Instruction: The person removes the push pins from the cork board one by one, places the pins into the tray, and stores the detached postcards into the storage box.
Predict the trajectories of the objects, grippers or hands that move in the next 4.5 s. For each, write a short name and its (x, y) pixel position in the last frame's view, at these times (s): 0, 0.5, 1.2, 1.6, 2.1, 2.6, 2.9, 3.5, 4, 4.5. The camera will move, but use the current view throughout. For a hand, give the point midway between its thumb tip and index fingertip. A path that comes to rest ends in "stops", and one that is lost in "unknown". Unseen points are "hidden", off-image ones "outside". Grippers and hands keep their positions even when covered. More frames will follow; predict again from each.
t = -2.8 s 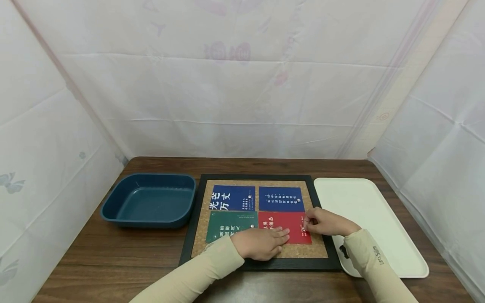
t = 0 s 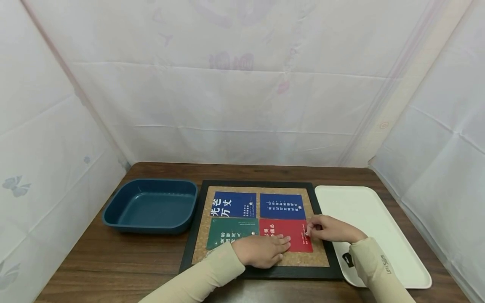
small metal push pin: (306, 233) (313, 229) (329, 222) (337, 219) (347, 219) (352, 220) (354, 221) (356, 222) stops
right hand: (304, 235) (310, 229) (327, 223) (334, 220) (344, 220) (350, 222) (352, 222) (354, 224) stops

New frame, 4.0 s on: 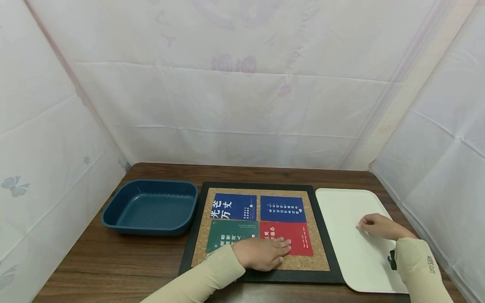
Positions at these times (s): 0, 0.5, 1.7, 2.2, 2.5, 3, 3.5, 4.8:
right hand: (356, 228) (357, 230) (360, 226) (359, 217) (356, 215) (345, 216) (336, 217) (307, 222)

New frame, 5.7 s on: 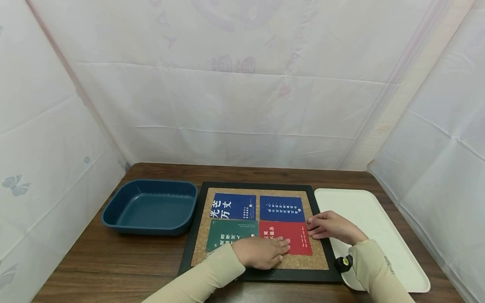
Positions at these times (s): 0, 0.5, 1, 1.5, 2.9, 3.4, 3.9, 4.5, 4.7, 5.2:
right hand: (301, 224) (301, 225) (300, 226) (301, 227) (298, 234) stops

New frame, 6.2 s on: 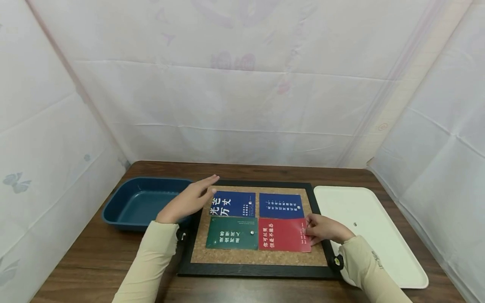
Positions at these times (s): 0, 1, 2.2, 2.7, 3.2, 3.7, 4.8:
red postcard with white text: hidden (284, 234) (284, 234) (284, 234) (284, 234) (284, 234) (281, 221)

